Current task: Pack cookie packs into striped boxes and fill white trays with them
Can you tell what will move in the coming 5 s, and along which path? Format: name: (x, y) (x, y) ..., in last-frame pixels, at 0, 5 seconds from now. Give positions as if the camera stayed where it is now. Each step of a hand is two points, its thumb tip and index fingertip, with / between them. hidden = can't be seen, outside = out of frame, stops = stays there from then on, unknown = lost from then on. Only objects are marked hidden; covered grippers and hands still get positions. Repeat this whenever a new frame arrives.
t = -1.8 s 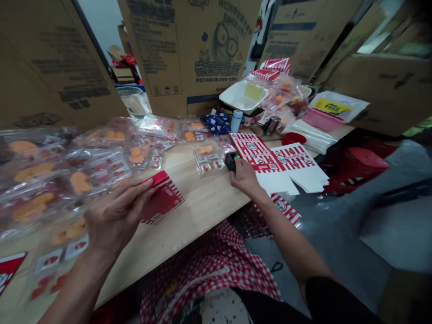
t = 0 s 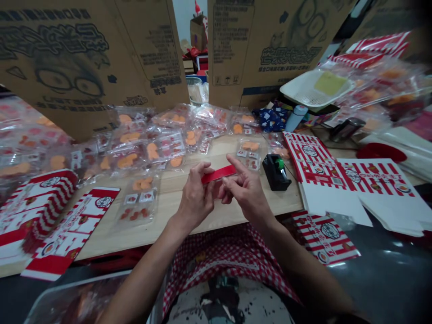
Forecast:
right hand: (221, 178)/(227, 155) (329, 149)/(330, 140)

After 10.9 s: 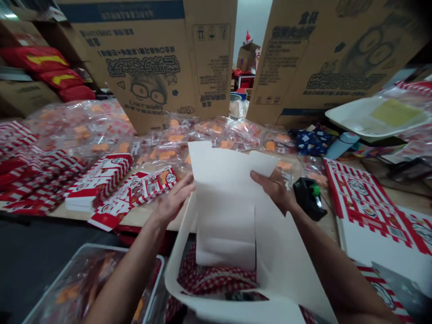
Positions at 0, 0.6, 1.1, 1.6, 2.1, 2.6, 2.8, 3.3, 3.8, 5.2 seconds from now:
large red-striped carton with white lid: (233, 238) (243, 244) (234, 240) (232, 247) (237, 244) (238, 241) (234, 242) (234, 241) (237, 246) (234, 221)
left hand: (189, 182)/(199, 172) (200, 197)/(210, 202) (219, 196)/(216, 194) (209, 180)/(209, 189) (206, 212)/(207, 181) (212, 214)/(196, 186) (221, 208)/(204, 183) (216, 208)/(195, 180) (191, 293)/(206, 225) (220, 242)/(221, 209)

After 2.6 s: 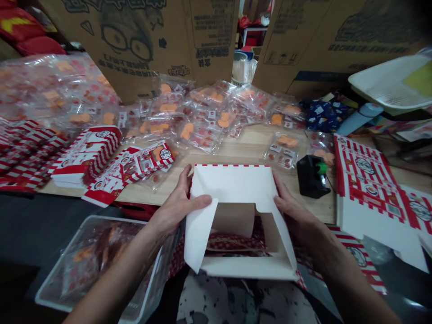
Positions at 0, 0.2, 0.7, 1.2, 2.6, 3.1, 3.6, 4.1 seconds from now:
large red-striped carton with white lid: (236, 221) (233, 221) (233, 219) (238, 229) (234, 203) (234, 201) (236, 196) (224, 140)
left hand: (211, 197)/(191, 165) (221, 189)/(201, 161) (214, 188)/(190, 158) (187, 287)/(204, 209) (219, 225)/(221, 191) (223, 249)/(228, 208) (214, 252)/(201, 187) (202, 179)/(213, 152)
right hand: (276, 195)/(271, 173) (259, 195)/(262, 170) (261, 189)/(268, 168) (313, 293)/(278, 238) (258, 229)/(250, 195) (250, 238)/(240, 207) (285, 223)/(278, 187) (267, 177)/(253, 149)

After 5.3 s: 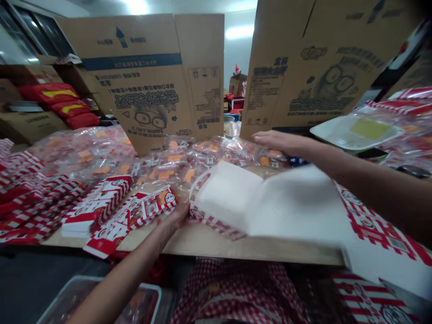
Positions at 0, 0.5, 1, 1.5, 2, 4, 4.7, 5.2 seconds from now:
large red-striped carton with white lid: (233, 202) (235, 213) (229, 211) (232, 199) (234, 190) hidden hidden hidden
bunch of filled red-striped cookie boxes: (15, 171) (15, 171) hidden hidden hidden outside outside outside
left hand: (202, 196)/(204, 205) (188, 208)/(186, 195) (200, 216)/(197, 206) (217, 229)/(214, 215) (221, 211)/(217, 206) outside outside outside
right hand: (253, 138)/(254, 141) (312, 208)/(305, 205) (295, 195)/(287, 188) (258, 229)/(269, 201) (258, 205)/(258, 196) (52, 167)/(42, 163) outside outside

